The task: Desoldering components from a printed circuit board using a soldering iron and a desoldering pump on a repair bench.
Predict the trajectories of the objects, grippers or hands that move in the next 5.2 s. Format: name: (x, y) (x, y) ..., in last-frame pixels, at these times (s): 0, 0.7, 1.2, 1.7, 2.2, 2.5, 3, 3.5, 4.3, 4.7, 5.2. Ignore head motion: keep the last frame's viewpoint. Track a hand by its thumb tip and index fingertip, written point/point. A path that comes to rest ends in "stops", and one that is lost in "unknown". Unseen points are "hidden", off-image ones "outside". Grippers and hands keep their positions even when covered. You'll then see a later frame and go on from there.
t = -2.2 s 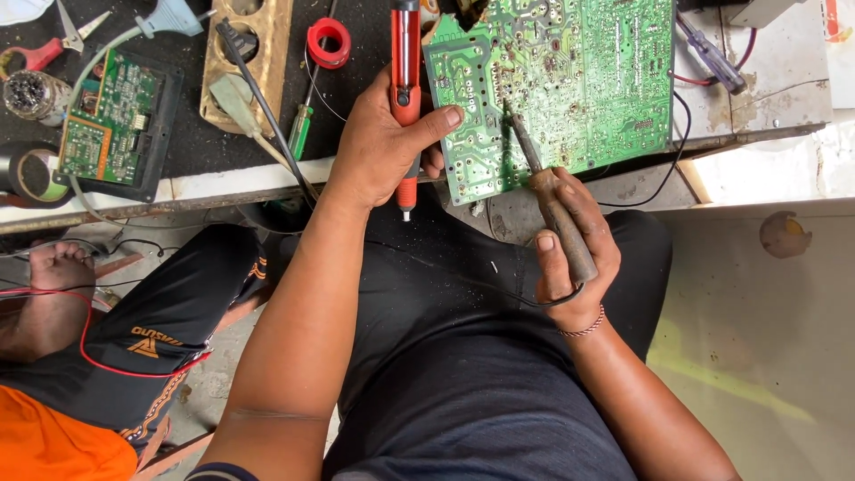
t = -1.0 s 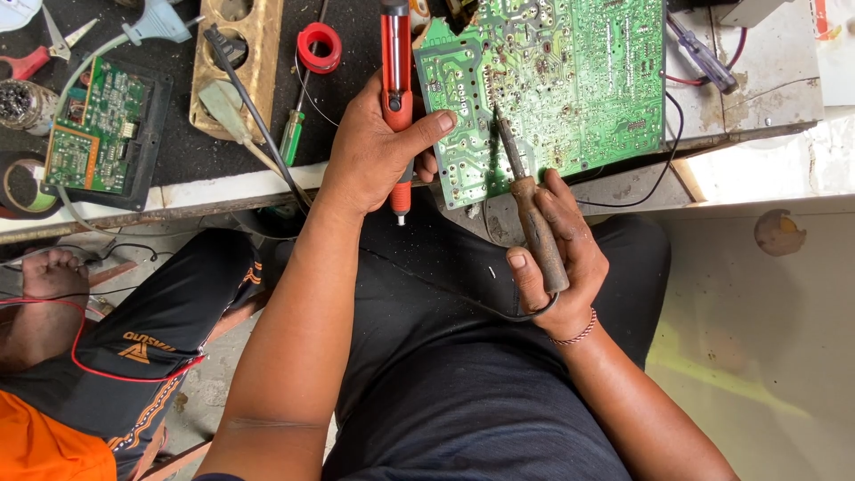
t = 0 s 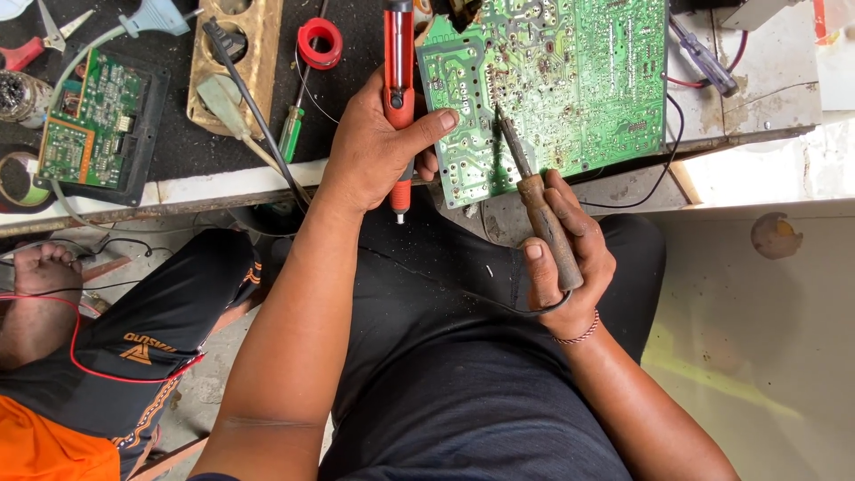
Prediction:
wooden-handled soldering iron: (537, 200) (537, 200) (536, 199) (534, 198) (535, 199) (538, 199) (537, 198) (538, 199) (552, 185) stops
left hand: (453, 115)/(431, 69) (453, 116)/(428, 51) (453, 118)/(429, 64) (452, 117)/(430, 67) (453, 116)/(432, 54) (455, 118)/(423, 36) (454, 116)/(431, 57) (453, 116)/(431, 72) (447, 103)/(424, 82) (447, 103)/(425, 66) (444, 104)/(421, 61)
right hand: (534, 245)/(554, 197) (533, 244)/(553, 198) (532, 242)/(552, 198) (527, 239)/(546, 197) (530, 243)/(548, 199) (533, 243)/(554, 197) (535, 242)/(555, 196) (533, 243)/(553, 197) (566, 227)/(570, 179) stops

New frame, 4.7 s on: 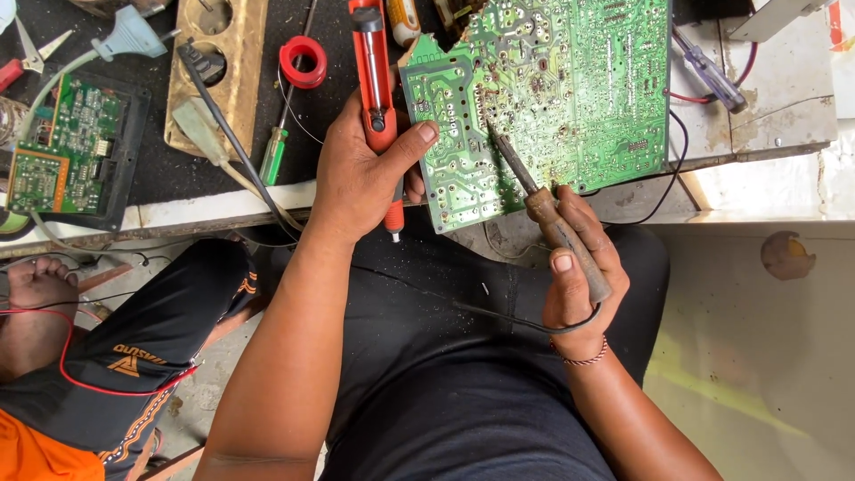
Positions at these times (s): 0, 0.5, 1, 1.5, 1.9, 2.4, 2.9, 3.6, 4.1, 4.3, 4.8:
wooden-handled soldering iron: (545, 211) (544, 214) (543, 214) (533, 223) (532, 222) (532, 221) (533, 222) (533, 222) (531, 223) (531, 223) (582, 200)
left hand: (433, 127)/(411, 86) (430, 127)/(407, 81) (432, 127)/(410, 72) (430, 127)/(411, 82) (432, 128)/(412, 98) (432, 127)/(412, 85) (430, 129)/(411, 84) (432, 129)/(412, 92) (432, 127)/(408, 78) (432, 129)/(394, 60) (423, 128)/(391, 69)
right hand: (560, 256)/(567, 207) (560, 258)/(567, 210) (559, 260)/(566, 213) (532, 265)/(553, 222) (530, 266)/(550, 223) (531, 265)/(551, 222) (531, 265)/(550, 222) (531, 265)/(550, 222) (527, 267)/(551, 225) (525, 267)/(546, 224) (565, 250)/(590, 207)

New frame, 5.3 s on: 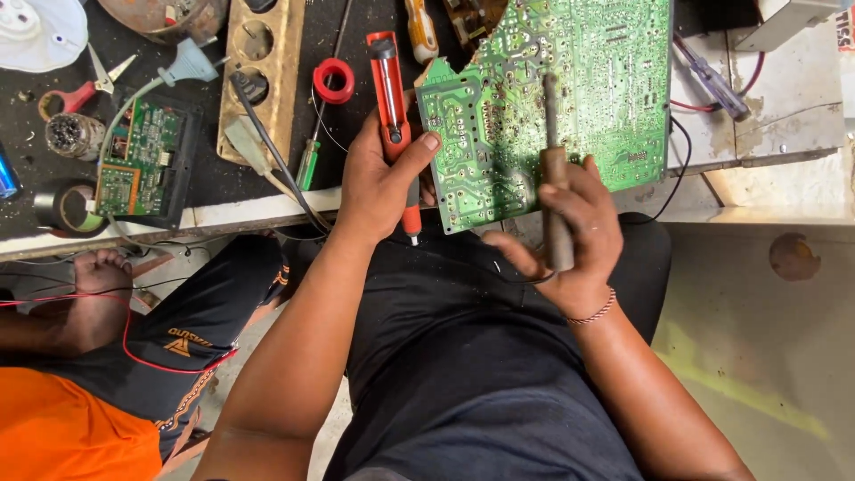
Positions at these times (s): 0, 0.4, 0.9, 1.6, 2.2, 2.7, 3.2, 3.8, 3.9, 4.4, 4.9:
large green circuit board: (553, 107) (568, 108) (585, 107) (628, 108) (733, 65) (792, 48) (784, 49) (758, 61) (749, 63) (580, 119) (544, 118)
wooden-handled soldering iron: (554, 170) (537, 176) (568, 186) (666, 184) outside outside outside outside outside (613, 187) (564, 172)
red desoldering pump: (397, 138) (418, 151) (452, 160) (513, 141) (591, 116) (625, 82) (620, 76) (608, 82) (602, 85) (454, 151) (403, 162)
left hand: (433, 138)/(418, 99) (441, 128)/(446, 107) (478, 144)/(482, 120) (554, 124)/(558, 104) (668, 90)/(649, 64) (708, 66)/(680, 48) (710, 64)/(684, 45) (681, 81)/(681, 40) (676, 85)/(674, 44) (487, 137)/(482, 103) (429, 147)/(424, 131)
right hand: (490, 242)/(545, 195) (467, 260)/(528, 208) (497, 256)/(554, 224) (542, 272)/(643, 227) (808, 188)/outside outside outside outside (833, 180)/outside (535, 287)/(616, 219) (515, 227)/(552, 197)

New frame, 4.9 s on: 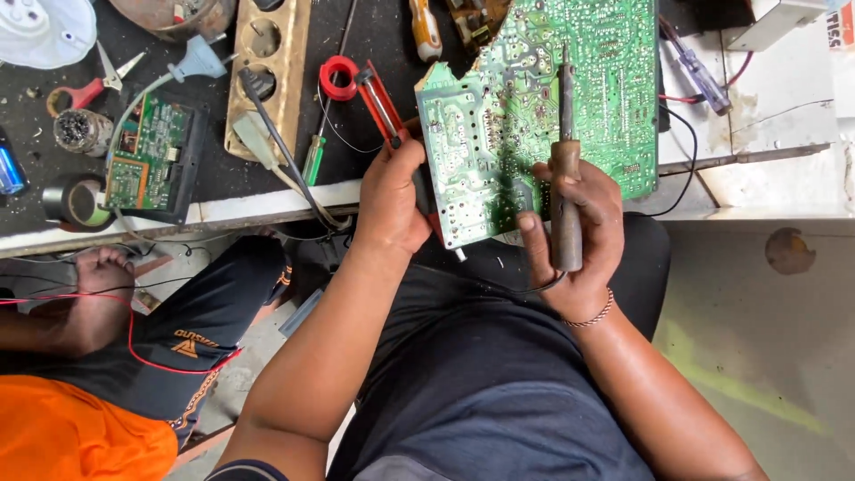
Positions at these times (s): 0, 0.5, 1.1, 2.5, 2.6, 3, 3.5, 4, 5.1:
wooden-handled soldering iron: (565, 163) (551, 155) (546, 167) (548, 185) stops
red desoldering pump: (406, 156) (378, 151) (391, 152) stops
left hand: (433, 142)/(428, 126) (422, 153)/(411, 119) (419, 149)/(408, 125) (427, 143)/(410, 116) stops
right hand: (518, 218)/(554, 188) (516, 205)/(543, 178) (538, 223)/(557, 176) (554, 214)/(565, 181) stops

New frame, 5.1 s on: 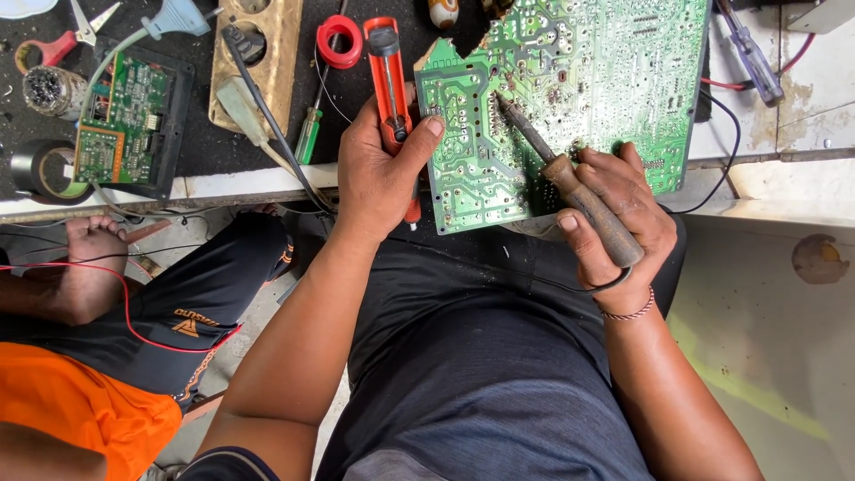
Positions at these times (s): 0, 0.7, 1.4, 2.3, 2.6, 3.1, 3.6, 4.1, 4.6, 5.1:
right hand: (565, 215)/(579, 175) (588, 203)/(596, 166) (589, 202)/(592, 170) (583, 198)/(587, 166) (586, 198)/(592, 164) (585, 198)/(592, 164) (584, 199)/(589, 167) (581, 199)/(587, 170) (582, 199)/(588, 168) (592, 198)/(607, 164)

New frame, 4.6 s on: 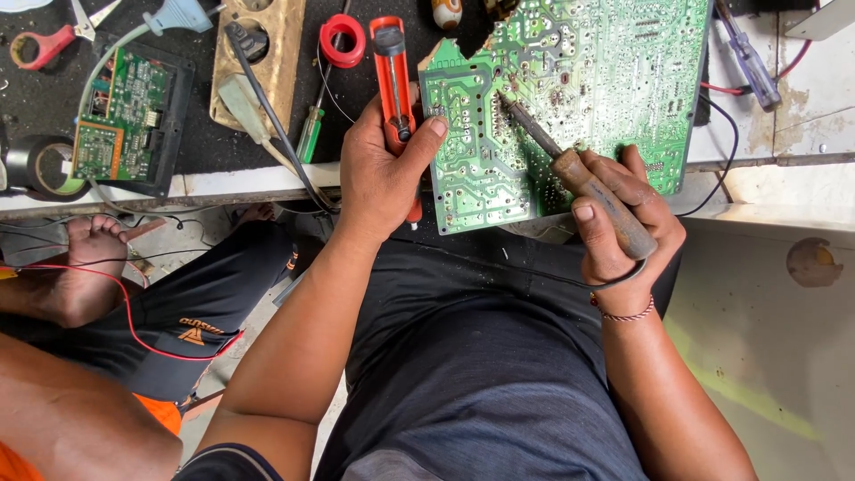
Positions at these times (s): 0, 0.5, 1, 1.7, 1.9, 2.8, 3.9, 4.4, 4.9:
wooden-handled soldering iron: (574, 172) (580, 171) (576, 176) (574, 175) (574, 174) (426, 166) hidden hidden hidden
red desoldering pump: (401, 128) (402, 128) (403, 128) (403, 129) (403, 128) (378, 276) hidden (307, 96) (433, 232)
left hand: (438, 125)/(418, 87) (439, 124)/(424, 93) (440, 125)/(427, 94) (440, 125)/(425, 92) (438, 126)/(424, 92) (443, 330)/(407, 230) unknown
right hand: (583, 201)/(589, 170) (593, 200)/(608, 166) (587, 205)/(592, 171) (583, 205)/(597, 171) (581, 207)/(597, 169) (416, 268)/(414, 196) (440, 279)/(437, 194) (476, 268)/(469, 236) (460, 312)/(447, 255)

